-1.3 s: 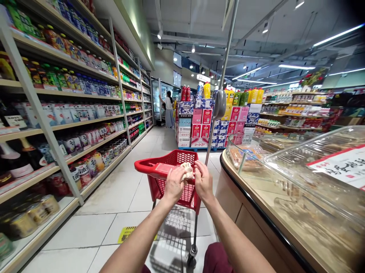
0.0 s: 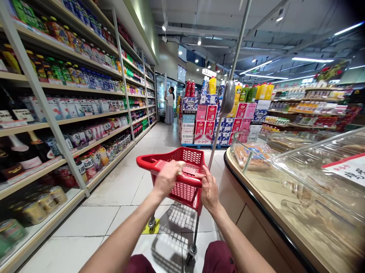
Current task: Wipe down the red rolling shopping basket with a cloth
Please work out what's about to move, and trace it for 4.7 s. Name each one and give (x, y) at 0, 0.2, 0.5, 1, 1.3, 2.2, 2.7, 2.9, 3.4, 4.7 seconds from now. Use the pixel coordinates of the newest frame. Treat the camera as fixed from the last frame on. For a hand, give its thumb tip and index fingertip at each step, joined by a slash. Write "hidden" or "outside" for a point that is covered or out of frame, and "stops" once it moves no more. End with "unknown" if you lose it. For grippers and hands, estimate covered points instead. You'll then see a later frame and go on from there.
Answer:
red rolling shopping basket: (178, 176) (178, 176) (178, 177) (177, 174) (178, 174) (178, 175) (179, 179) (179, 181) (172, 182) (168, 191)
small white cloth: (180, 165) (183, 169) (172, 164) (187, 169) (185, 166) (160, 161) (179, 173) (178, 176) (189, 190) (179, 186)
left hand: (176, 172)/(182, 168) (175, 174)/(180, 169) (174, 172)/(179, 167) (176, 174)/(181, 168) (177, 173)/(183, 167) (159, 164)/(163, 160) (177, 179)/(182, 174) (173, 182)/(179, 176) (187, 194)/(193, 187) (170, 197)/(175, 187)
right hand: (204, 178)/(201, 166) (198, 179)/(199, 165) (197, 178)/(198, 164) (192, 176)/(193, 163) (191, 178)/(192, 164) (195, 178)/(196, 166) (207, 172)/(202, 167) (199, 176)/(194, 171) (199, 179)/(193, 176) (194, 191)/(190, 185)

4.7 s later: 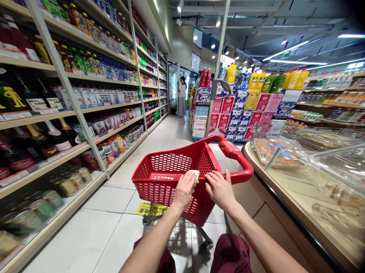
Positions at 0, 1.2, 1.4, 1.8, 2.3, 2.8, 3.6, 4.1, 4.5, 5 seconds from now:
red rolling shopping basket: (182, 179) (187, 176) (187, 174) (188, 173) (186, 174) (187, 177) (191, 174) (189, 176) (186, 176) (185, 177)
small white cloth: (194, 176) (173, 177) (166, 175) (174, 174) (204, 171) (222, 171) (203, 171) (192, 174) (174, 175) (169, 176)
left hand: (184, 185)/(190, 176) (163, 185)/(168, 176) (169, 181)/(171, 172) (175, 180)/(178, 171) (197, 179)/(202, 169) (211, 181)/(219, 171) (198, 180)/(205, 170) (182, 182)/(189, 173) (167, 184)/(173, 174) (160, 187)/(166, 176)
right hand: (210, 182)/(206, 176) (217, 182)/(213, 174) (223, 177)/(220, 171) (230, 173)/(227, 168) (239, 172)/(234, 166) (245, 174)/(241, 164) (247, 170)/(247, 158) (244, 172)/(243, 161) (230, 172)/(229, 163) (208, 182)/(204, 174)

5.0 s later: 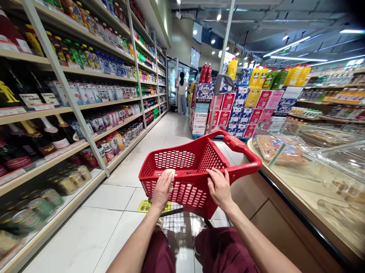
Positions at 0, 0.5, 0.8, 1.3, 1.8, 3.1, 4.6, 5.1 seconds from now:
small white cloth: (171, 174) (210, 174) (245, 160) (233, 160) (236, 166) (150, 192) (203, 190) (208, 176)
left hand: (162, 184)/(168, 173) (205, 178)/(205, 173) (211, 180)/(210, 176) (181, 183)/(183, 171) (179, 186)/(181, 172) (137, 204)/(136, 192) (184, 188)/(185, 173) (186, 192)/(187, 177)
right hand: (212, 179)/(207, 171) (205, 179)/(201, 173) (245, 165)/(245, 158) (237, 166)/(229, 161) (238, 184)/(233, 176) (150, 194)/(150, 194) (205, 188)/(203, 186) (216, 175)/(215, 172)

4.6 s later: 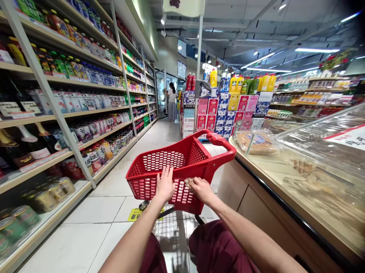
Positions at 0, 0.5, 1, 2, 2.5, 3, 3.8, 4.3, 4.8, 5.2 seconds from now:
red rolling shopping basket: (174, 171) (172, 173) (172, 178) (175, 178) (175, 179) (177, 180) stops
small white cloth: (189, 182) (191, 167) (205, 168) (215, 165) (220, 159) (226, 161) (213, 163) (193, 171) (216, 161) (207, 164)
left hand: (171, 183)/(171, 168) (173, 186)/(174, 172) (178, 194)/(179, 178) (179, 195)/(180, 179) (180, 195)/(180, 179) (182, 196)/(181, 179) (177, 198)/(178, 179) (177, 199)/(179, 180) (172, 197)/(171, 179) (172, 201)/(172, 181)
right hand: (191, 180)/(189, 179) (198, 166)/(197, 163) (211, 172)/(210, 162) (222, 163)/(216, 157) (223, 160)/(218, 152) (225, 164)/(222, 158) (217, 171)/(210, 161) (203, 174)/(195, 167) (214, 168)/(209, 159) (210, 169)/(205, 160)

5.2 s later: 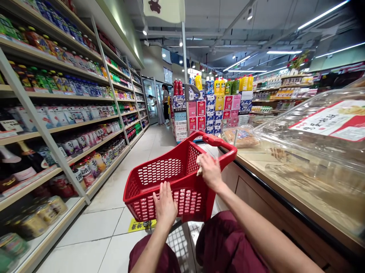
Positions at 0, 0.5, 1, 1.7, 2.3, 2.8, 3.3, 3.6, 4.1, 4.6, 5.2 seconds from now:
red rolling shopping basket: (175, 179) (175, 179) (175, 179) (177, 178) (179, 180) stops
small white cloth: (200, 162) (198, 165) (186, 176) (160, 187) (169, 185) (167, 184) (158, 187) (164, 186) (141, 192) (145, 190) (164, 185)
left hand: (171, 201)/(169, 182) (171, 203)/(169, 183) (171, 203)/(169, 184) (160, 188)/(164, 180) (171, 192)/(169, 181) (158, 193)/(162, 183) (150, 195)/(153, 185) (156, 193)/(158, 184) (139, 200)/(140, 190) (144, 197)/(146, 187) (154, 195)/(157, 184)
right hand: (202, 166)/(197, 159) (197, 168)/(193, 162) (190, 173)/(186, 166) (189, 174)/(188, 165) (188, 178)/(186, 173) (189, 179)/(187, 175) (187, 181)/(185, 177) stops

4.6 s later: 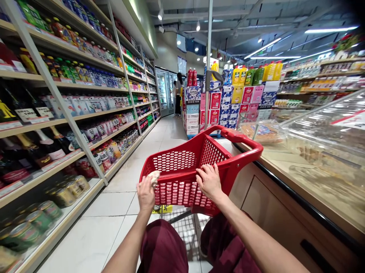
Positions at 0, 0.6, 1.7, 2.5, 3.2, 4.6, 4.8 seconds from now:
small white cloth: (155, 177) (173, 175) (178, 172) (184, 172) (173, 173) (189, 174) (186, 171)
left hand: (153, 184)/(156, 175) (163, 183)/(166, 173) (168, 182)/(171, 172) (175, 180)/(178, 171) (171, 180)/(173, 171) (184, 177)/(186, 171) (183, 176)/(186, 171)

